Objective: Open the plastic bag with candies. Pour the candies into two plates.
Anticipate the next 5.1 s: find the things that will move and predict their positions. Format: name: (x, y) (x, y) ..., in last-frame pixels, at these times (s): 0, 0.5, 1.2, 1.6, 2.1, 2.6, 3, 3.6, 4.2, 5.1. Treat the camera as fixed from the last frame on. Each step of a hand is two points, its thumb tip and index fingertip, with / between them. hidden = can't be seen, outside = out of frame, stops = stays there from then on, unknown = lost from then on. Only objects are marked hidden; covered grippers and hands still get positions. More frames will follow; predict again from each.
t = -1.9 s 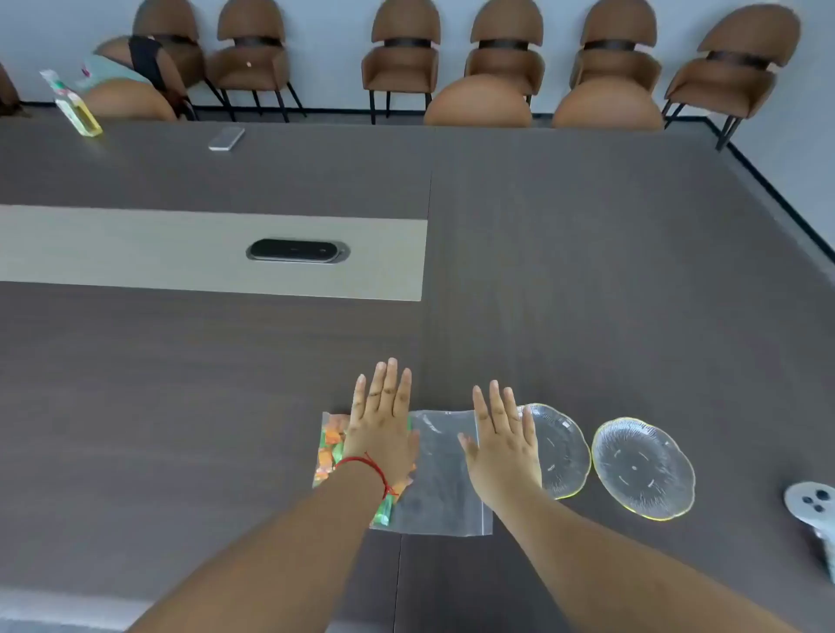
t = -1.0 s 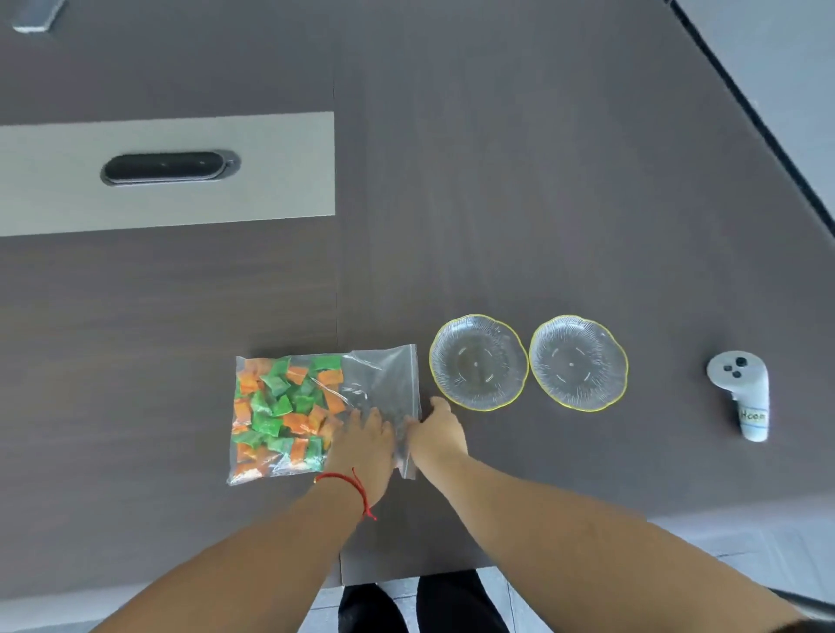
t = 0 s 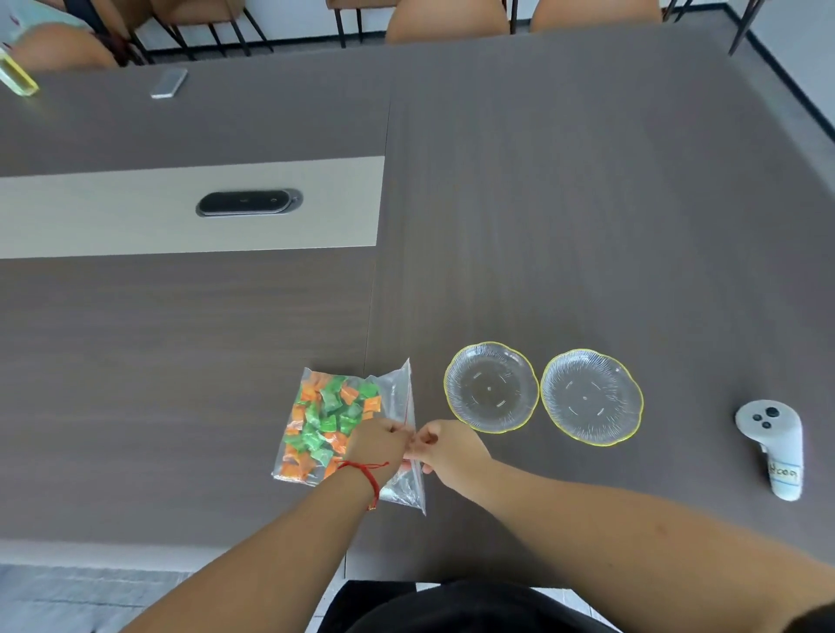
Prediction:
clear plastic zip bag of candies: (347, 426) (345, 417) (377, 404) (391, 404) (393, 385) (444, 356) (443, 360) (443, 352) (444, 348) (436, 346)
left hand: (406, 431)/(415, 439) (413, 401)/(411, 415) (388, 393)/(385, 408) (375, 355)/(359, 372) (407, 432)/(408, 381) (355, 410)/(359, 410) (320, 334)/(334, 338) (323, 319)/(334, 328) (330, 301)/(349, 306) (318, 298)/(340, 300)
right hand: (403, 447)/(416, 455) (406, 418)/(418, 427) (454, 389)/(460, 409) (463, 385)/(464, 386) (380, 329)/(392, 364) (457, 275)/(457, 302) (519, 315)/(516, 328) (521, 336)/(527, 321) (519, 345)/(523, 330) (511, 342)/(514, 327)

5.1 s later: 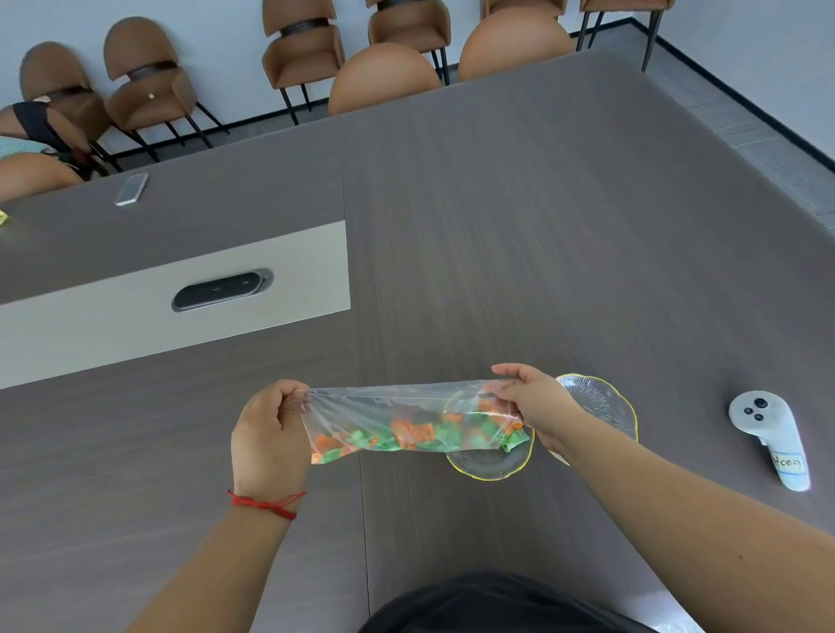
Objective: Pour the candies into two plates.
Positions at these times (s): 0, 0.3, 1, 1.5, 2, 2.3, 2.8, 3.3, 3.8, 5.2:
clear plastic zip bag of candies: (414, 418) (406, 416) (390, 415) (410, 419) (401, 418) (385, 418) (371, 445) (447, 397) (549, 375) (596, 344)
left hand: (290, 395)/(312, 392) (281, 400)/(302, 397) (264, 401)/(285, 397) (294, 406)/(317, 402) (281, 409)/(297, 401) (260, 411)/(277, 404) (240, 473)/(253, 472) (313, 395)/(332, 398) (461, 306)/(473, 306) (629, 249)/(631, 257)
right hand: (492, 389)/(492, 372) (490, 391)/(490, 372) (474, 388)/(477, 369) (499, 399)/(496, 378) (491, 394)/(485, 375) (478, 391)/(477, 374) (455, 389)/(438, 373) (549, 359)/(546, 339) (651, 400)/(656, 383) (669, 428)/(671, 417)

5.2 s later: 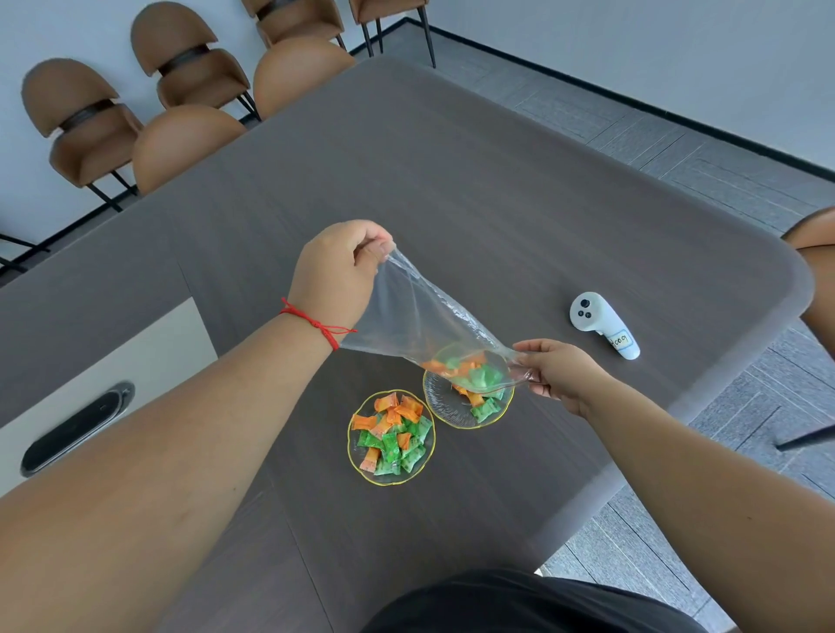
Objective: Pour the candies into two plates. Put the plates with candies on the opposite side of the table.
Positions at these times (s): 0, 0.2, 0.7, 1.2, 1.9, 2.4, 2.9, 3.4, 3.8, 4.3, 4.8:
clear plastic zip bag of candies: (417, 322) (428, 317) (439, 321) (436, 247) (387, 315) stops
yellow-rimmed glass plate: (391, 437) (391, 437) (391, 437) (391, 437) (391, 437) (392, 436) (353, 458) (180, 459) (73, 427) (127, 371) (142, 365)
yellow-rimmed glass plate: (468, 386) (468, 386) (468, 386) (468, 386) (468, 386) (466, 383) (435, 372) (293, 352) (202, 341) (191, 322) (194, 328)
left hand: (380, 239)/(390, 243) (407, 226)/(410, 226) (422, 227)/(423, 232) (326, 286)/(335, 284) (349, 405)/(357, 369) (356, 435)/(356, 436) (310, 469)/(316, 469) (142, 492)/(168, 497) (49, 456)/(77, 455) (108, 393)/(127, 396) (127, 390)/(144, 393)
right hand: (515, 361)/(514, 351) (519, 361)/(516, 352) (535, 359)/(528, 352) (522, 253)/(537, 239) (468, 323)/(465, 299) (492, 358)/(493, 359) (474, 342)/(468, 350) (339, 313)/(341, 331) (263, 313)/(262, 323) (246, 306)/(244, 311) (244, 309)/(242, 315)

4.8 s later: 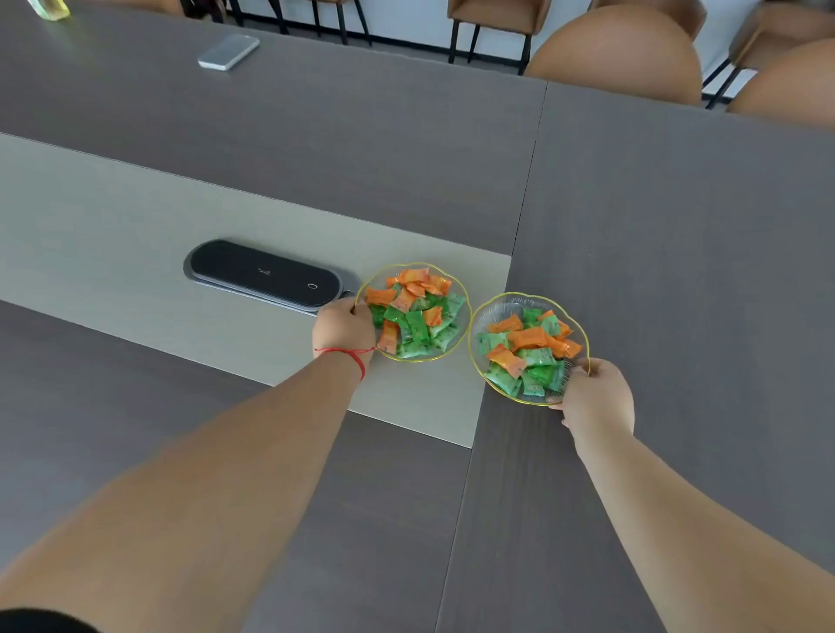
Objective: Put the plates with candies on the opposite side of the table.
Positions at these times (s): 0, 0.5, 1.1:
left hand: (357, 304)/(365, 322) (356, 311)/(367, 304) (360, 293)/(360, 311)
right hand: (585, 369)/(569, 368) (587, 356)/(570, 352) (593, 351)/(590, 355)

